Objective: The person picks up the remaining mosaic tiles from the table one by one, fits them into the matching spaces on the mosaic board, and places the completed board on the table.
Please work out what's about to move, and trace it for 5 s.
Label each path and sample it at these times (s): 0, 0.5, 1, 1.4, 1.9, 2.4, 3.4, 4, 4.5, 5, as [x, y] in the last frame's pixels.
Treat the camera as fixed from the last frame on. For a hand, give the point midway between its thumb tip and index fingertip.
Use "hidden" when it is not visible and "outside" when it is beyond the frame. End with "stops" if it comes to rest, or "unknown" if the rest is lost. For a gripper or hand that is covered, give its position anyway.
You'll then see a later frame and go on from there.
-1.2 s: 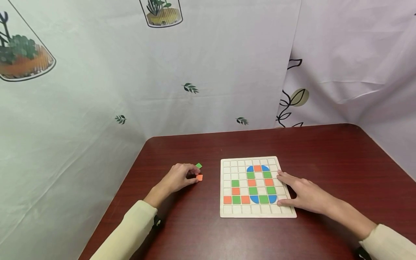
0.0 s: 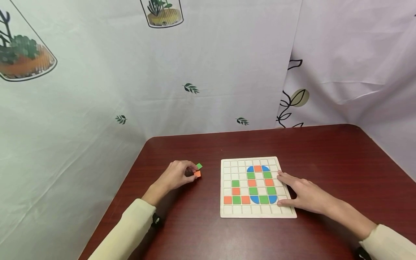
orange square mosaic tile: [198, 174] [197, 168] [203, 164] [208, 163] [217, 163] [224, 166] [233, 174] stops
left hand: [193, 176] [193, 169] [198, 165] [203, 164] [213, 164] [220, 167] [231, 175] [233, 177] [233, 177] [232, 174]

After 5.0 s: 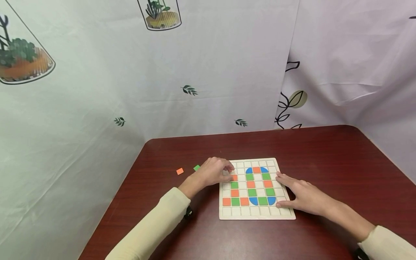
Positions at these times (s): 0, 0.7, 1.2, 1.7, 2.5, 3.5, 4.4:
left hand: [231, 176] [214, 160] [205, 160] [198, 163] [194, 168] stops

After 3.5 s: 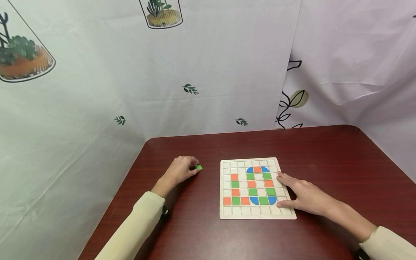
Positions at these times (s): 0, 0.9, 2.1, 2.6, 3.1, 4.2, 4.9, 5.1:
green square mosaic tile: [200, 168] [199, 168] [206, 166] [212, 165] [220, 165] [234, 169] stops
left hand: [195, 168] [195, 169] [201, 166] [207, 165] [217, 165] [232, 169] stops

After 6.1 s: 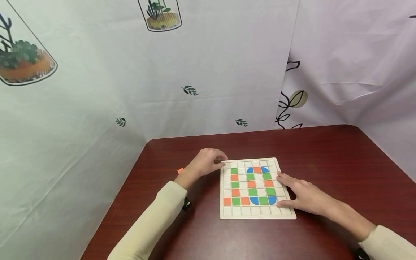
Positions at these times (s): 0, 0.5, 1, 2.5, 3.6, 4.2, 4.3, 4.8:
left hand: [223, 163] [206, 159] [192, 160] [177, 172] stops

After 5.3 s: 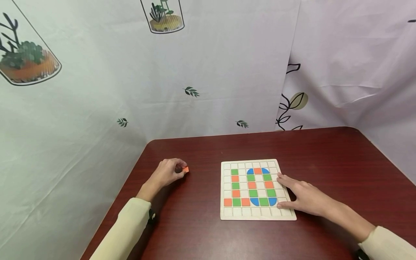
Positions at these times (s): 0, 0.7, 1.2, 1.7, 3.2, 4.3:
orange square mosaic tile: [186, 170] [193, 167] [203, 164] [213, 164] [227, 172] hidden
left hand: [182, 171] [189, 167] [198, 165] [209, 165] [225, 173] unknown

